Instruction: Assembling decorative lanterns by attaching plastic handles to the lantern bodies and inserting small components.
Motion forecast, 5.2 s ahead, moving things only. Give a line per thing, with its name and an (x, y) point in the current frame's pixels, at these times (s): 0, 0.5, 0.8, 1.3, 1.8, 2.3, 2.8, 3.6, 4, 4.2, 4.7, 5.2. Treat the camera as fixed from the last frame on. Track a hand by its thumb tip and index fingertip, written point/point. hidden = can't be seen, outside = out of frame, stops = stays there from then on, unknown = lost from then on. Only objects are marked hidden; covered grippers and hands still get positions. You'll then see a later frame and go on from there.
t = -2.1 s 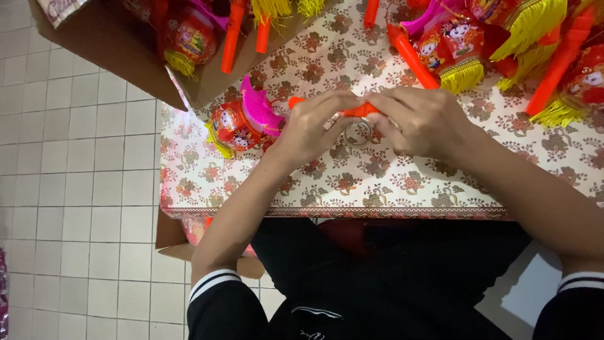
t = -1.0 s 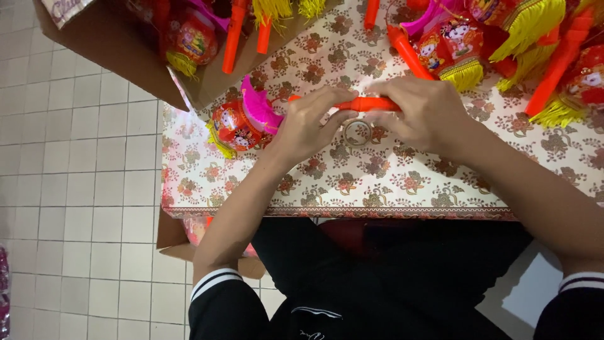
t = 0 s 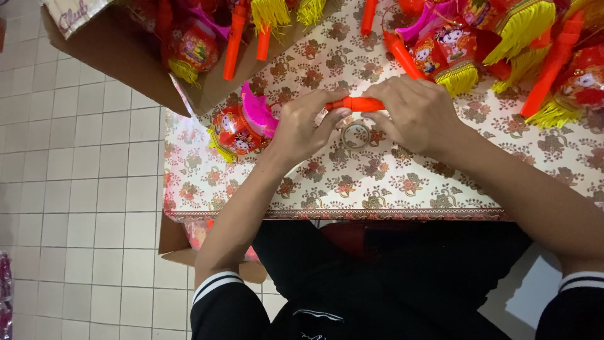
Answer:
red lantern with pink roof and yellow fringe: (242, 127) (242, 127) (242, 127) (242, 127) (293, 98) (303, 91) (307, 93) (308, 94) (300, 81) (292, 83) (262, 86) (262, 86)
orange plastic lantern handle: (361, 104) (360, 105) (365, 111) (362, 114) (400, 72) (407, 63) (401, 65) (394, 67) (386, 78) (375, 89) (376, 91) (358, 107)
left hand: (347, 110)/(346, 96) (347, 110)/(348, 98) (353, 114)/(354, 102) (356, 114)/(354, 103) (317, 88)/(278, 43) (306, 83)/(262, 26) (279, 82)/(281, 34) (281, 79)/(285, 40) (324, 94)/(285, 38) (324, 102)/(290, 50) (339, 110)/(281, 31) (359, 118)/(349, 95)
right hand: (368, 115)/(370, 95) (366, 117)/(369, 96) (365, 122)/(365, 106) (374, 112)/(364, 127) (411, 59)/(391, 61) (408, 69)/(394, 60) (403, 81)/(390, 81) (394, 88)/(377, 79) (387, 91)/(378, 86) (377, 91)/(372, 79) (380, 95)/(379, 85) (365, 104)/(364, 101)

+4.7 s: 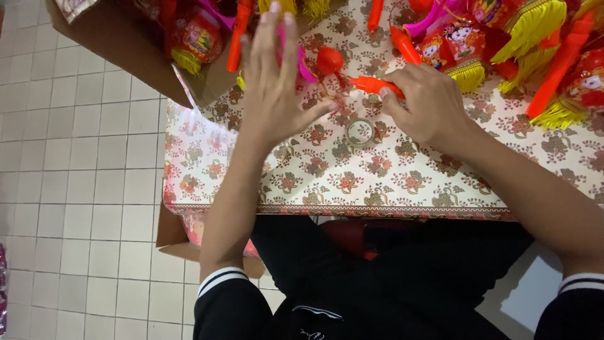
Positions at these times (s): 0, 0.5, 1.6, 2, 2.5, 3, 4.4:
orange plastic lantern handle: (381, 87) (363, 103) (371, 101) (368, 101) (368, 102) (367, 102) (377, 113)
left hand: (344, 106)/(288, 22) (363, 114)/(354, 91) (362, 109)/(356, 88) (364, 110)/(354, 90) (356, 104)/(355, 91) (362, 113)/(355, 93) (349, 97)/(348, 87)
right hand: (386, 92)/(385, 82) (371, 100)/(369, 97) (369, 110)/(365, 80) (372, 111)/(376, 91) (366, 114)/(371, 93) (364, 113)/(367, 93) (375, 118)/(365, 104)

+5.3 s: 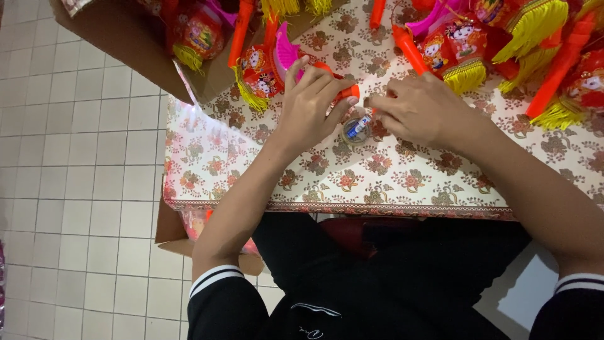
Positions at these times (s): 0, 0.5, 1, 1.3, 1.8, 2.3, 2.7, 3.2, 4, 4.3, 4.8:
orange plastic lantern handle: (376, 110) (377, 117) (391, 97) (390, 82) (367, 101) (371, 104) (370, 103) (370, 98) (373, 96) (372, 99) (370, 103)
left hand: (356, 98)/(353, 85) (356, 99)/(352, 87) (358, 100)/(354, 89) (360, 104)/(357, 85) (364, 111)/(362, 95) (359, 106)/(359, 93) (362, 109)/(364, 94) (357, 104)/(356, 88) (352, 98)/(352, 83) (356, 105)/(355, 88) (358, 109)/(357, 93)
right hand: (380, 117)/(378, 110) (366, 135)/(362, 129) (405, 124)/(364, 127) (382, 87)/(386, 69) (376, 108)/(376, 96) (375, 109)/(380, 99) (373, 114)/(375, 100) (375, 105)/(376, 92) (378, 99)/(380, 88) (376, 104)/(377, 90) (372, 111)/(374, 98)

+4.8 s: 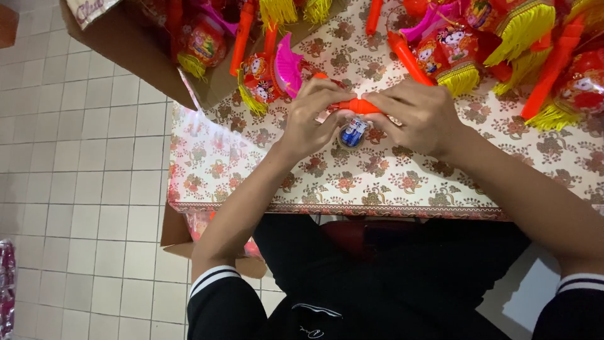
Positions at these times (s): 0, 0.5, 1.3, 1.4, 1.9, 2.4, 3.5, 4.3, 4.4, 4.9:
left hand: (354, 112)/(352, 97) (356, 115)/(357, 99) (358, 114)/(358, 98) (359, 114)/(358, 99) (362, 116)/(362, 104) (352, 108)/(352, 92) (346, 102)/(344, 88) (352, 107)/(351, 91) (357, 112)/(357, 97) (354, 114)/(353, 99)
right hand: (368, 114)/(369, 102) (370, 115)/(369, 106) (371, 114)/(369, 104) (371, 108)/(367, 104) (384, 111)/(380, 132) (371, 114)/(374, 97) (388, 86)/(395, 113) (374, 106)/(373, 99) (379, 97)/(384, 125) (366, 118)/(367, 117)

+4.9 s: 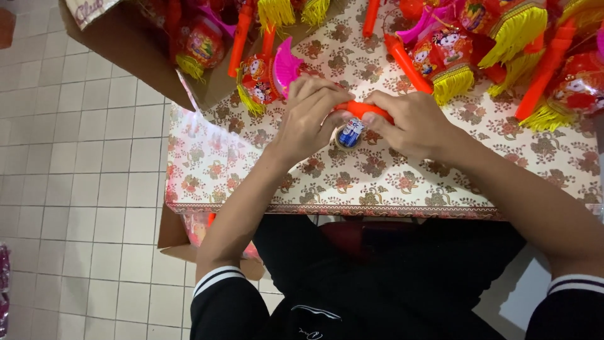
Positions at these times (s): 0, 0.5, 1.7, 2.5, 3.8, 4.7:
red lantern with pink roof and yellow fringe: (264, 77) (282, 71) (350, 92) (335, 82) (343, 82) (326, 75)
orange plastic lantern handle: (364, 110) (397, 56) (397, 69) stops
left hand: (352, 114)/(351, 100) (262, 61)/(262, 34) (366, 117)/(346, 70) (329, 90)/(321, 51) (359, 108)/(325, 61) (342, 96)/(301, 54)
right hand: (364, 118)/(365, 117) (395, 69)/(393, 53) (363, 102)/(357, 74) (379, 80)/(384, 73) (360, 108)/(367, 94) (358, 138)/(363, 153)

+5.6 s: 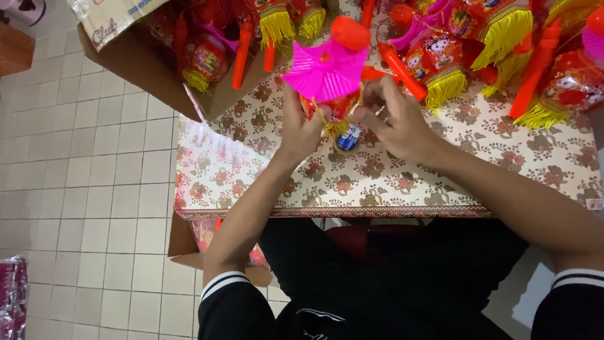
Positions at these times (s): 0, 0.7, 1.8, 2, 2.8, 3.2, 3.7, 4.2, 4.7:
red lantern with pink roof and yellow fringe: (330, 87) (334, 89) (322, 80) (330, 84) (319, 78) (298, 66) (309, 70) (333, 90) (316, 85)
left hand: (329, 107)/(311, 69) (325, 98)/(305, 66) (339, 104)/(302, 60) (347, 113)/(307, 67) (336, 115)/(303, 61) (312, 107)/(276, 56) (318, 104)/(281, 62) (343, 138)/(321, 80) (308, 123)/(314, 67)
right hand: (353, 112)/(363, 96) (367, 105)/(364, 88) (350, 138)/(351, 137) (354, 118)/(363, 98) (358, 111)/(356, 103) (362, 111)/(355, 106) (357, 124)/(352, 124) (350, 121)/(341, 110) (356, 119)/(347, 100)

